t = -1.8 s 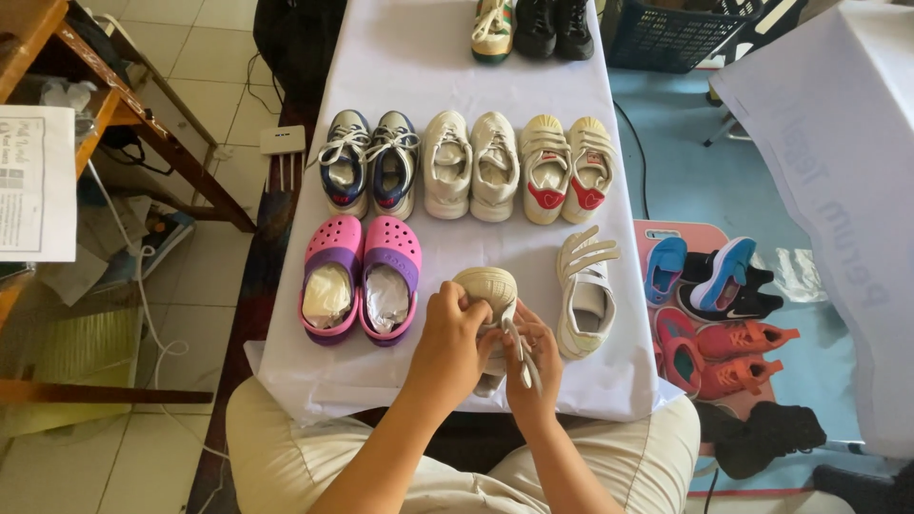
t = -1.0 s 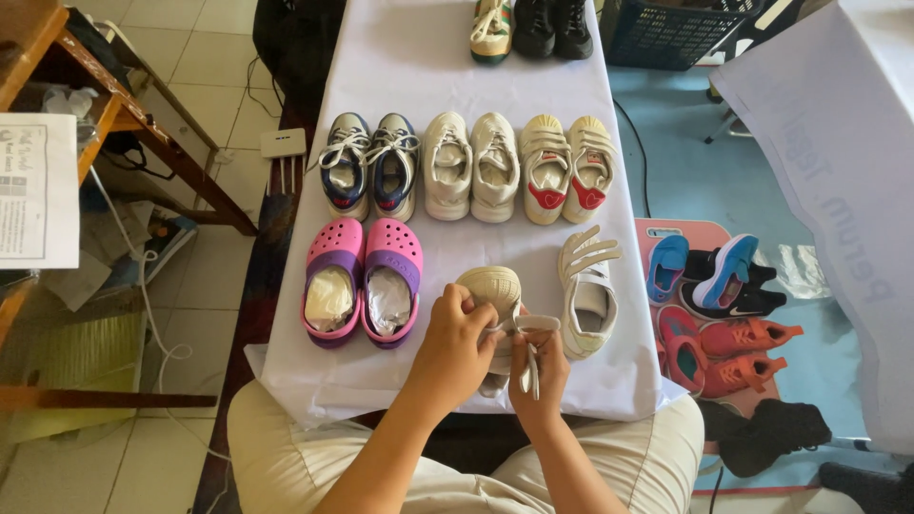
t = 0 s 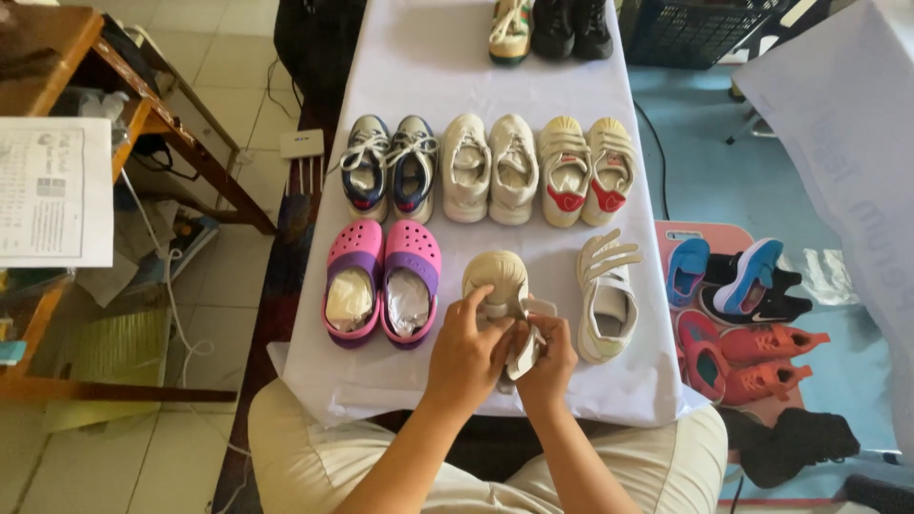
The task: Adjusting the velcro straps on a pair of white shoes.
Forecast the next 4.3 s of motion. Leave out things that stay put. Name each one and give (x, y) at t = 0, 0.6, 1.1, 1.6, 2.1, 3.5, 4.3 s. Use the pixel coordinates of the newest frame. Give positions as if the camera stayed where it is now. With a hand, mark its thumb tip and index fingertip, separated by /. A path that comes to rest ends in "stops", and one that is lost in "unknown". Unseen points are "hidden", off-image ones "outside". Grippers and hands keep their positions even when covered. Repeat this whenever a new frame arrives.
left hand: (511, 331)/(507, 325) (528, 342)/(516, 313) (506, 331)/(498, 325) (513, 335)/(501, 331) (506, 336)/(498, 319) (518, 318)/(504, 313) (512, 329)/(506, 317)
right hand: (524, 324)/(531, 322) (525, 342)/(538, 352) (516, 340)/(521, 336) (521, 350)/(526, 342) (508, 336)/(517, 336) (534, 332)/(533, 315) (538, 325)/(538, 323)

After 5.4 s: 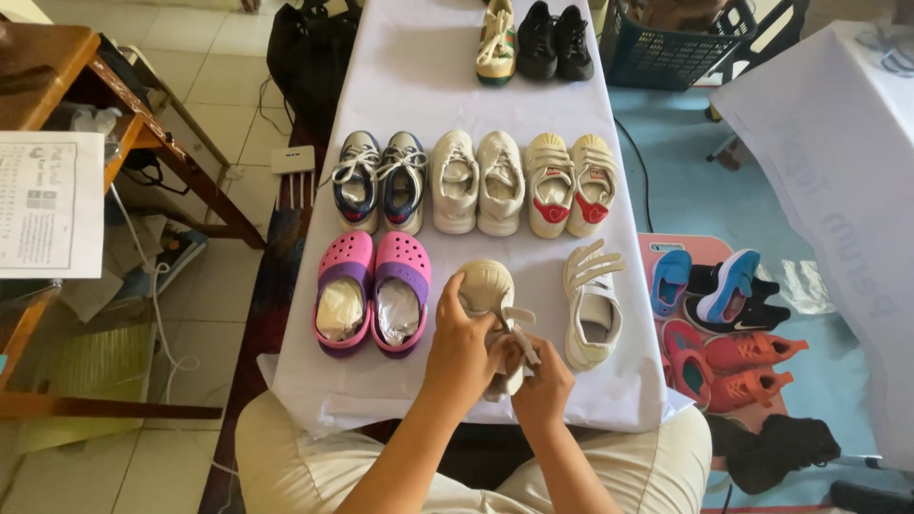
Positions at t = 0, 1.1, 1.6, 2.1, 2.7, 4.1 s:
left hand: (505, 336)/(491, 337) (503, 329)/(497, 327) (505, 331)/(498, 331) (510, 325)/(500, 332) (494, 328)/(500, 312) (490, 327)/(473, 333)
right hand: (519, 354)/(518, 336) (517, 362)/(515, 340) (522, 341)/(521, 331) (530, 334)/(530, 344) (529, 333)/(532, 335) (535, 341)/(537, 340)

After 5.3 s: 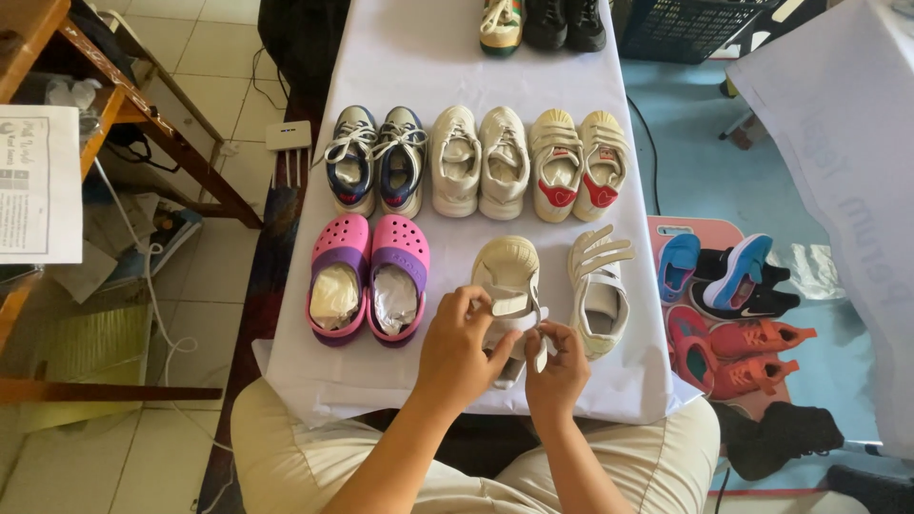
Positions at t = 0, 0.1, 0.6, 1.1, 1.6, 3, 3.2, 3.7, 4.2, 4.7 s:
white velcro sneaker: (508, 307) (504, 309) (505, 306) (493, 304) (498, 299) (488, 302) (491, 300) (480, 300) (473, 303) (487, 302)
left hand: (517, 330)/(493, 313) (531, 341)/(507, 318) (520, 331)/(503, 348) (502, 322)/(487, 315) (506, 337)/(510, 306) (515, 333)/(473, 278) (507, 326)/(514, 307) (491, 321)/(495, 310) (500, 330)/(491, 311) (507, 329)/(477, 277)
right hand: (535, 333)/(542, 328) (532, 339)/(537, 331) (541, 327)/(542, 331) (517, 323)/(528, 318) (519, 327)/(533, 324) (515, 334)/(517, 332) (530, 337)/(534, 355) (525, 323)/(524, 340) (512, 337)/(517, 341) (526, 331)/(528, 345)

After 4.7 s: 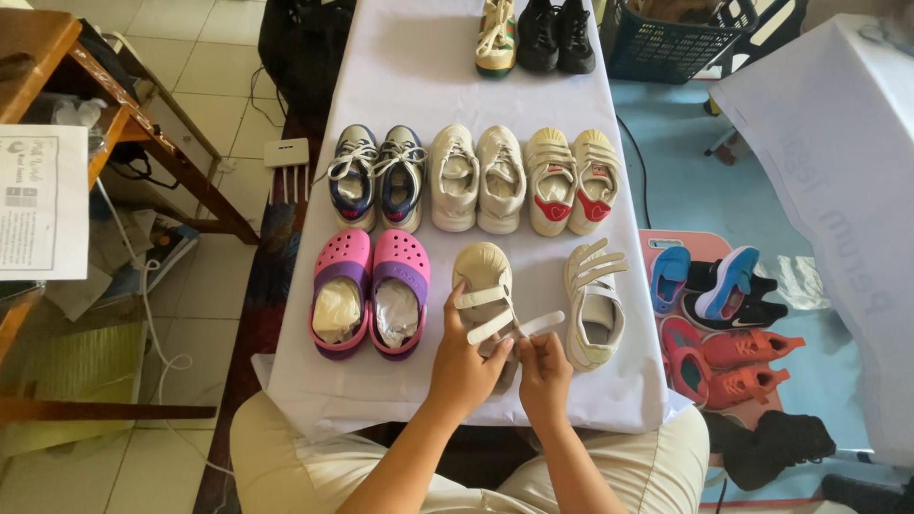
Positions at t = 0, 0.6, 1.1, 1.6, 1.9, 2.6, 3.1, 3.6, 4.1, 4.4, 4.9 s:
white velcro sneaker: (488, 314) (504, 316) (514, 305) (520, 319) (520, 328) (476, 306) stops
white velcro sneaker: (594, 306) (594, 306) (594, 306) (594, 306) (594, 306) (594, 306) (594, 306) (543, 341) (543, 331) (545, 323) (557, 333)
left hand: (510, 339)/(479, 289) (509, 335)/(490, 292) (510, 340)/(496, 345) (509, 340)/(504, 305) (528, 347)/(506, 371) (424, 306)/(418, 285) (528, 368)/(534, 356) (548, 361)/(526, 315) (539, 336)/(501, 289) (516, 327)/(515, 287) (549, 347)/(537, 318)
right hand: (526, 342)/(529, 356) (550, 329)/(546, 341) (564, 322)/(560, 336) (567, 338)/(567, 351) (567, 343)/(568, 355) (524, 297)/(521, 292) (608, 327)/(622, 316) (552, 369)/(565, 360) (557, 380)/(565, 358) (562, 341)/(568, 308) (552, 337)/(561, 322)

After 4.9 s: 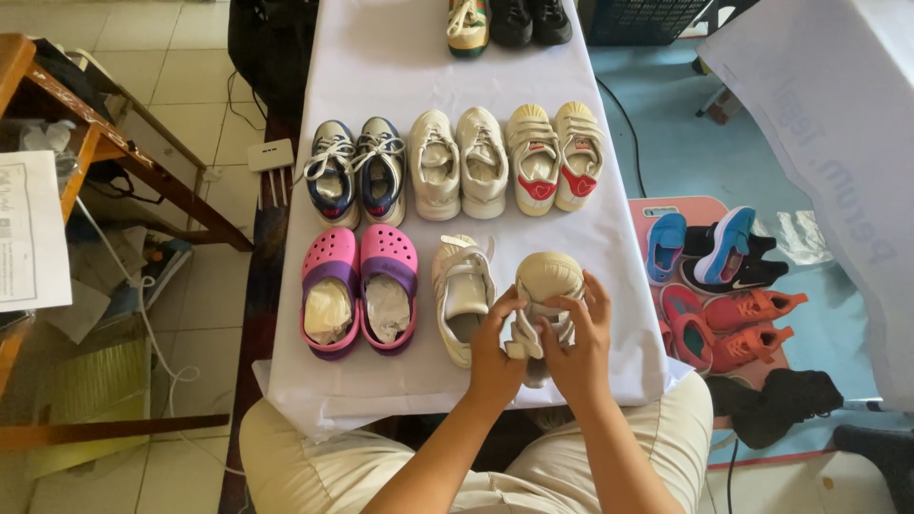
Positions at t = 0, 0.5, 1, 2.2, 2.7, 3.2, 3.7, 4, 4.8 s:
white velcro sneaker: (544, 314) (544, 318) (539, 326) (542, 327) (536, 331) (540, 325) (532, 323) (534, 325) (532, 316)
left hand: (539, 329)/(525, 300) (490, 306)/(490, 309) (524, 336)/(500, 309) (520, 327)/(505, 323) (521, 336)/(510, 337) (522, 331)/(509, 334) (509, 330)/(497, 334) (513, 336)/(499, 342) (516, 324)/(503, 334)
right hand: (543, 318)/(550, 302) (536, 320)/(549, 309) (529, 324)/(541, 321) (552, 327)/(557, 329) (532, 340)/(536, 325) (550, 325)/(557, 332) (524, 336)/(540, 324) (533, 334)/(546, 343) (529, 343)/(530, 325)

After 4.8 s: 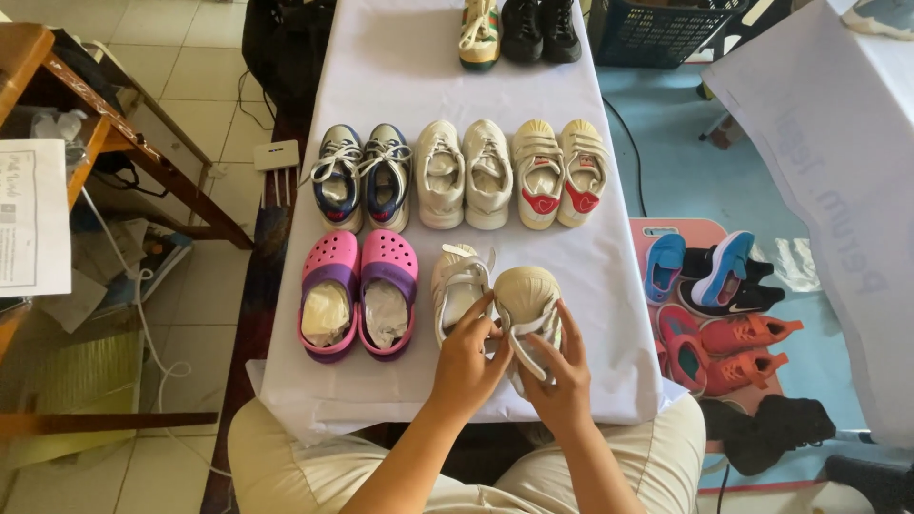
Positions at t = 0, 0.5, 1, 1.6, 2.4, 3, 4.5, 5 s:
white velcro sneaker: (530, 328) (547, 319) (545, 316) (541, 314) (538, 320) (530, 322) (522, 322) (522, 317)
left hand: (512, 336)/(499, 345) (510, 341)/(503, 340) (482, 327)/(486, 324) (516, 335)/(499, 322) (507, 327)/(501, 334) (506, 338)/(500, 344) (505, 335)/(486, 334) (500, 324)/(493, 326)
right hand: (525, 356)/(527, 338) (538, 338)/(542, 324) (527, 337)/(538, 327) (521, 336)/(533, 329) (552, 339)/(557, 336) (529, 342)/(543, 351) (591, 331)/(568, 341) (548, 336)/(565, 324)

